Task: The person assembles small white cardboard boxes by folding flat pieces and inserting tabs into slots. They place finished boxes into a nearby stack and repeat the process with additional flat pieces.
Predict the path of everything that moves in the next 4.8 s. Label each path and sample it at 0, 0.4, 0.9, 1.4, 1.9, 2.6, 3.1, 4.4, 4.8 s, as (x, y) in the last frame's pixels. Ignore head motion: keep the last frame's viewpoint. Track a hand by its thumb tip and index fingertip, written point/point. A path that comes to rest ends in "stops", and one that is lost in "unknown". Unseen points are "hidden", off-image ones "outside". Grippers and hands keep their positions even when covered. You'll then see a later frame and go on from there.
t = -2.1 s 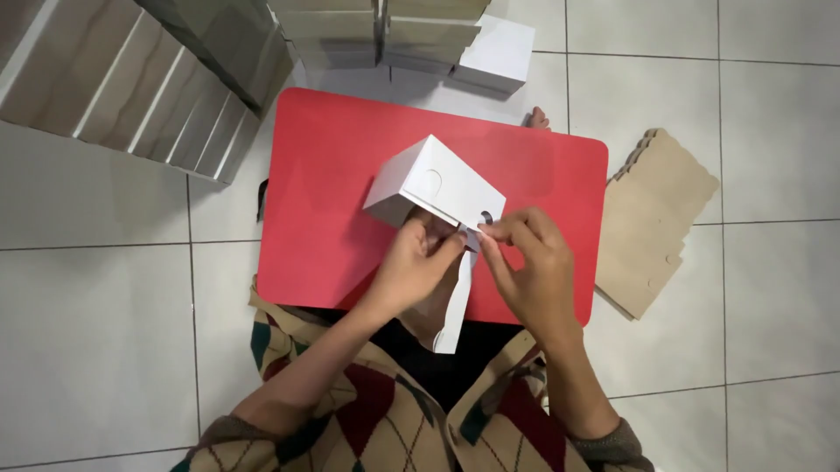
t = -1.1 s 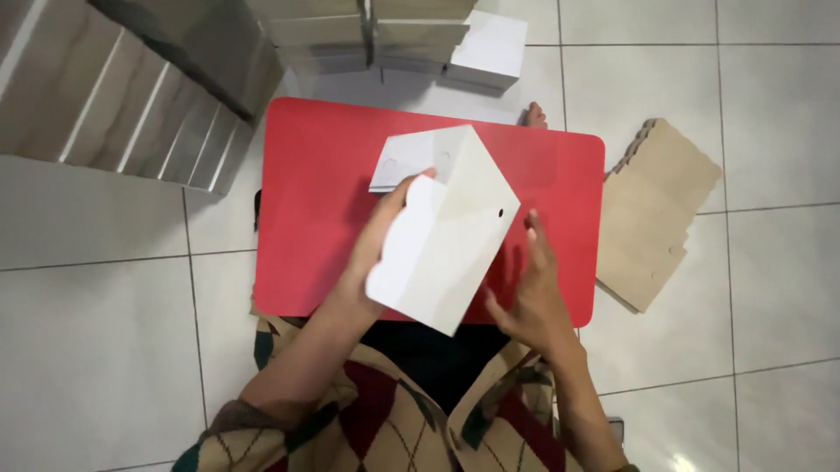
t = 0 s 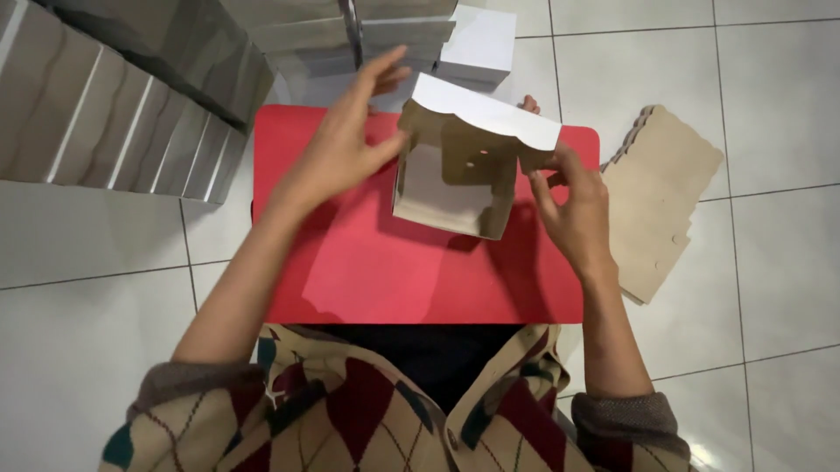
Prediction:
small white cardboard box: (466, 164) (448, 191) (451, 193) (443, 187) (438, 189) (436, 197) (472, 158) (395, 47) (180, 58)
left hand: (410, 135)/(402, 49) (403, 179)/(410, 161) (441, 261)/(462, 176) (422, 239)/(481, 184) (408, 242)/(476, 189) (454, 180)/(460, 141) (467, 115)/(442, 81) (438, 55)/outside (458, 27)/outside
right hand: (533, 174)/(540, 151) (516, 207)/(510, 188) (484, 246)/(500, 220) (493, 234)/(494, 218) (497, 236)/(508, 207) (499, 181)/(507, 146) (543, 114)/(546, 103) outside (561, 118)/(572, 74)

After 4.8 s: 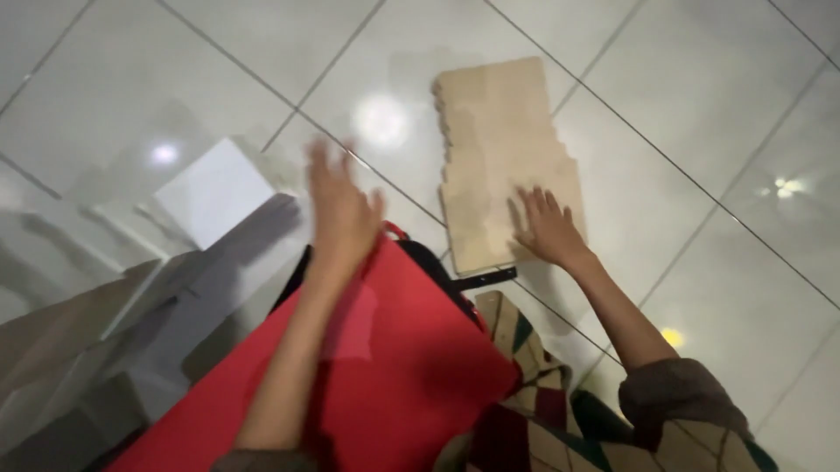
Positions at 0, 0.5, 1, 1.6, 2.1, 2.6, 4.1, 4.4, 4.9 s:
scalloped brown and white cardboard box blank: (507, 164) (507, 164) (437, 172) (429, 278) (362, 442) (375, 411) (400, 430) (394, 406) (392, 390)
left hand: (379, 194)/(348, 143) (450, 268)/(456, 200) (456, 274)/(461, 236) (447, 331)/(467, 312) outside outside/(381, 440) outside (346, 410)/(297, 393) (380, 400)/(345, 364)
right hand: (514, 235)/(517, 188) (490, 252)/(467, 215) (484, 262)/(484, 250) (553, 337)/(520, 315) outside outside/(399, 438) (524, 438)/(533, 417) (463, 375)/(485, 356) (434, 381)/(437, 343)

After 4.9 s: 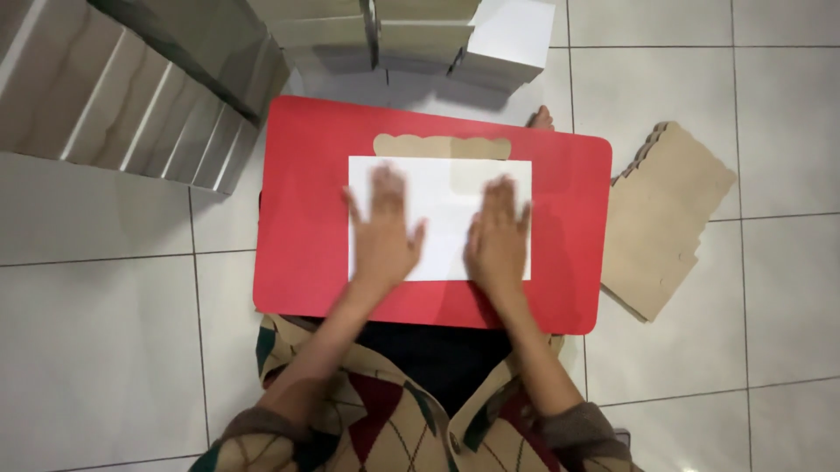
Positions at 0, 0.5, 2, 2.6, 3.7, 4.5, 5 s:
scalloped brown and white cardboard box blank: (440, 212) (441, 214) (445, 222) (460, 158) (492, 229) (493, 259) (480, 261)
left hand: (424, 221)/(402, 175) (409, 194)/(406, 144) (412, 172)/(412, 148) (424, 125)/(415, 101) (440, 260)/(436, 245) (563, 265)/(499, 252) (560, 277)/(519, 263)
right hand: (477, 219)/(489, 184) (479, 216)/(483, 150) (509, 200)/(548, 171) (562, 211)/(563, 208) (515, 282)/(505, 291) (479, 326)/(471, 336) (463, 333)/(469, 339)

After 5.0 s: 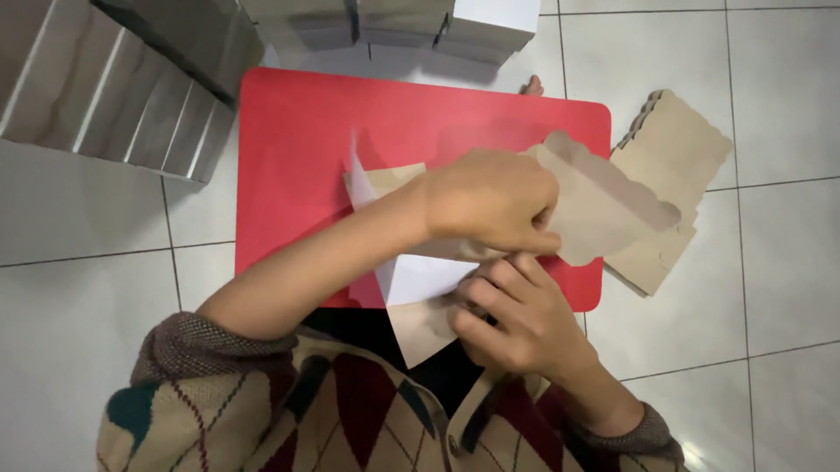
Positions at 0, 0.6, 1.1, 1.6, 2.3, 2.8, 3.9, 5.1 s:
scalloped brown and white cardboard box blank: (472, 236) (495, 189) (513, 198) (495, 205) (482, 191) (499, 187) (473, 174) (436, 158)
left hand: (560, 250)/(514, 238) (509, 213)/(562, 165) (381, 267)/(467, 190) (459, 215)/(485, 184) (512, 239)/(499, 227) (511, 245)/(503, 223) (413, 265)/(434, 248) (463, 223)/(451, 207)
right hand: (458, 313)/(465, 320) (577, 270)/(541, 274) (556, 243)/(544, 257) (498, 265)/(498, 285) (470, 292)/(476, 299) (542, 258)/(571, 206) (510, 218)/(519, 209) (492, 212)/(534, 160)

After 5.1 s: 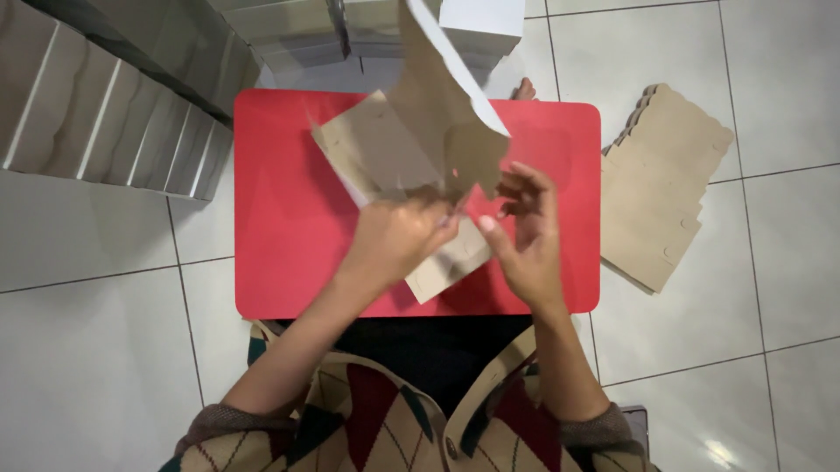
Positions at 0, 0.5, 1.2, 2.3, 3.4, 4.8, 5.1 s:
scalloped brown and white cardboard box blank: (427, 164) (417, 171) (390, 162) (384, 161) (398, 186) stops
left hand: (457, 227)/(444, 212) (437, 182)/(426, 164) (432, 176)/(430, 176) (441, 176)/(440, 161) (407, 201)/(438, 176) (459, 229)/(442, 194) (454, 229)/(441, 190)
right hand: (481, 214)/(520, 161) (487, 236)/(491, 229) (492, 199)/(508, 214) (465, 174)/(471, 190) (452, 196)/(494, 142) (483, 195)/(483, 223) (482, 200)/(482, 230)

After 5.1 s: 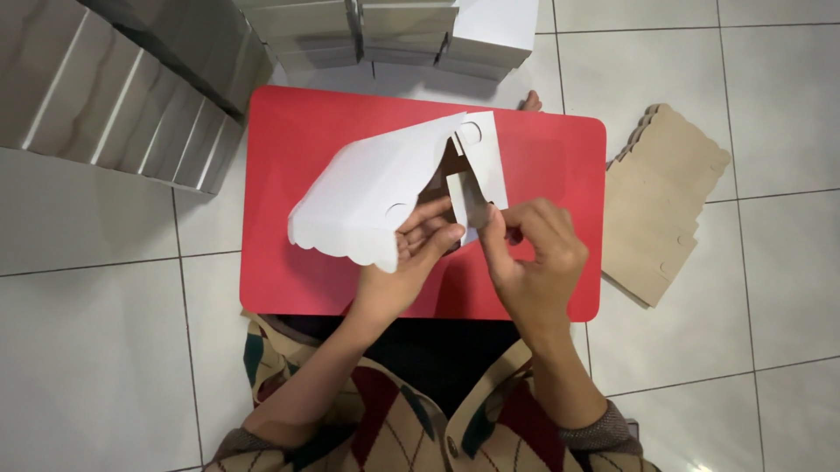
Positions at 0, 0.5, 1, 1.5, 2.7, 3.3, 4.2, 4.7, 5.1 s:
scalloped brown and white cardboard box blank: (409, 187) (418, 191) (413, 170) (458, 217) (410, 219) (406, 215) (402, 190) (388, 185) (382, 193)
left hand: (465, 232)/(452, 194) (462, 235)/(449, 200) (461, 231)/(455, 210) (446, 265)/(457, 253) (475, 257)/(452, 252) (457, 307)/(435, 252) (420, 233)/(436, 213) (423, 230)/(432, 211) (430, 235)/(441, 216)
right hand: (495, 205)/(493, 234) (480, 213)/(483, 226) (489, 255)/(479, 249) (591, 223)/(545, 148) (504, 230)/(497, 227) (489, 256)/(497, 223) (451, 243)/(458, 245) (448, 233)/(451, 240) (441, 228)/(444, 227)

